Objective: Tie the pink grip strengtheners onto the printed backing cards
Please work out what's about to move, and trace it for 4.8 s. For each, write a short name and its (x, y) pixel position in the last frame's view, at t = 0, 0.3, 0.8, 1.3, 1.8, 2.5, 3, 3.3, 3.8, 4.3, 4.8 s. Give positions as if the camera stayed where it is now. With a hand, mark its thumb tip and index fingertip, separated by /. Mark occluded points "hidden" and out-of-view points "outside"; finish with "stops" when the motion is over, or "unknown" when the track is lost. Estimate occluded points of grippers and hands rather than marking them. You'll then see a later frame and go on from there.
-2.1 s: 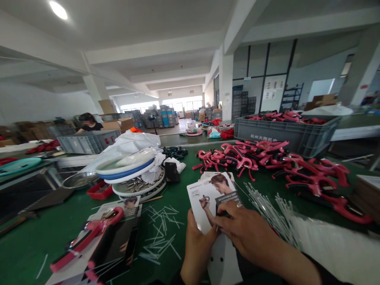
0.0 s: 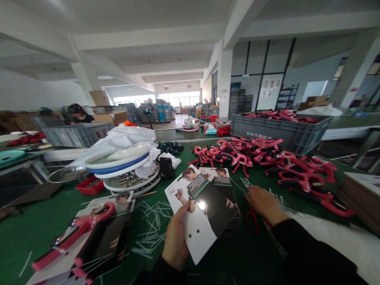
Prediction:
printed backing card: (202, 211) (202, 210) (202, 211) (206, 213) (205, 214) (207, 216) (209, 211) (212, 214) stops
white zip tie: hidden hidden hidden (255, 154) (232, 188) (250, 197) (245, 209) (243, 212) (240, 208) (231, 206) (235, 202)
left hand: (191, 203)/(190, 200) (191, 204)/(191, 200) (191, 203)/(190, 199) (195, 205)/(195, 204) (194, 208)/(194, 212) (201, 212)/(203, 206) (200, 221)/(202, 204) (206, 219)/(193, 194) (210, 220)/(206, 225) stops
right hand: (247, 197)/(248, 196) (243, 197)/(245, 193) (241, 192)/(242, 188) (255, 170)/(255, 173) (225, 191)/(227, 199) (230, 206)/(230, 204) (223, 220)/(220, 220) (220, 219)/(217, 220) (218, 215)/(219, 215) (247, 193)/(247, 195) (226, 207)/(224, 216)

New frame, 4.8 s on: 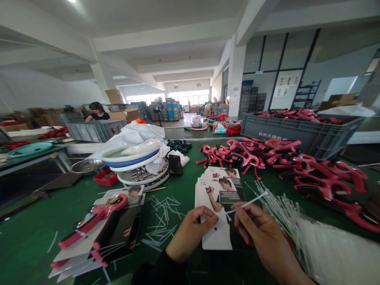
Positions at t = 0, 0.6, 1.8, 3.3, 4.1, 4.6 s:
printed backing card: (222, 214) (224, 210) (229, 209) (256, 233) (271, 242) (265, 242)
white zip tie: (247, 203) (247, 223) (266, 241) (235, 233) hidden hidden
left hand: (220, 218)/(215, 222) (215, 222)/(205, 196) (231, 229)/(227, 217) (235, 228)/(236, 235) (278, 264)/(266, 275) (270, 258)/(261, 265)
right hand: (237, 208)/(235, 217) (239, 226)/(233, 233) (248, 234)/(242, 233) unknown

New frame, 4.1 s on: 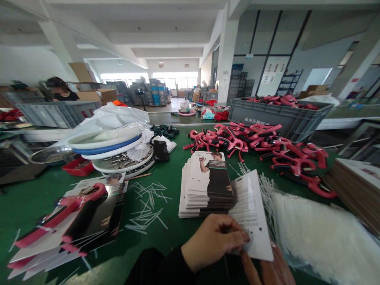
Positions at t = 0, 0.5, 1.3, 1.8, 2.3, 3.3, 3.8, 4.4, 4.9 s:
printed backing card: (249, 215) (245, 215) (234, 202) (227, 206) (219, 214) (202, 182) (203, 182) stops
white zip tie: hidden hidden (229, 219) (227, 246) hidden hidden hidden (174, 183) (174, 182)
pink grip strengthener: hidden hidden hidden hidden hidden hidden (226, 135) (228, 136) (202, 174)
left hand: (255, 234)/(243, 243) (248, 229)/(239, 236) (238, 230)/(234, 203) (212, 216)/(219, 197) (198, 203)/(200, 193) (181, 191)/(182, 190) unknown
right hand: (248, 258)/(240, 242) (242, 252)/(239, 241) (226, 252)/(224, 234) (222, 213)/(219, 202) (222, 176)/(221, 167) (224, 146)/(225, 140) (224, 130)/(225, 127) (231, 143)/(230, 138) (222, 183)/(207, 179)

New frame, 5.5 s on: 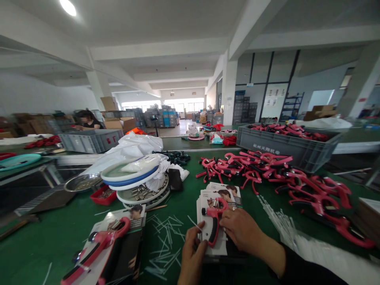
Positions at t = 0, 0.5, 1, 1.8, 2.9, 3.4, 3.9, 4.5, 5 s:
white zip tie: (195, 224) hidden hidden hidden (206, 210) hidden hidden hidden hidden
left hand: (203, 241)/(203, 225) (216, 203)/(214, 199) (220, 206)/(225, 208) (217, 208)/(225, 209) (217, 213)/(221, 215) (215, 224)/(216, 217) (216, 216)/(216, 210) (215, 213)/(213, 203) (189, 231)/(193, 232)
right hand: (225, 226)/(222, 229) (224, 216)/(222, 217) (224, 209)/(223, 215) (224, 211)/(223, 218) (220, 217)/(218, 219) (223, 224)/(219, 228) (222, 230)/(219, 232) (225, 227)/(223, 233) (230, 246)/(221, 239)

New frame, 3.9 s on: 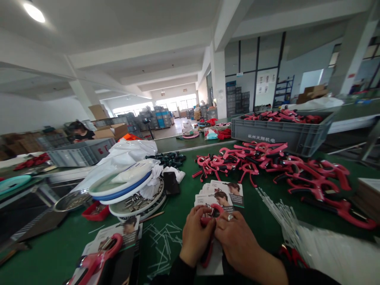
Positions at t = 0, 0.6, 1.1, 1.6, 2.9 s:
left hand: (212, 219)/(213, 212) (211, 216)/(209, 205) (183, 241)/(190, 239) (208, 243)/(211, 246) (205, 245)/(213, 239)
right hand: (219, 234)/(216, 237) (222, 231)/(221, 237) (228, 252)/(218, 245) (228, 258)/(222, 257) (221, 243)/(221, 246)

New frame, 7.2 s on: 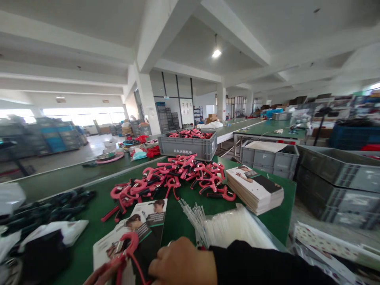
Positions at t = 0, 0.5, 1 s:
printed backing card: hidden (125, 266) outside
pink grip strengthener: hidden (123, 263) outside
right hand: outside/(158, 276) (181, 279)/(175, 261) (195, 255)/(194, 250)

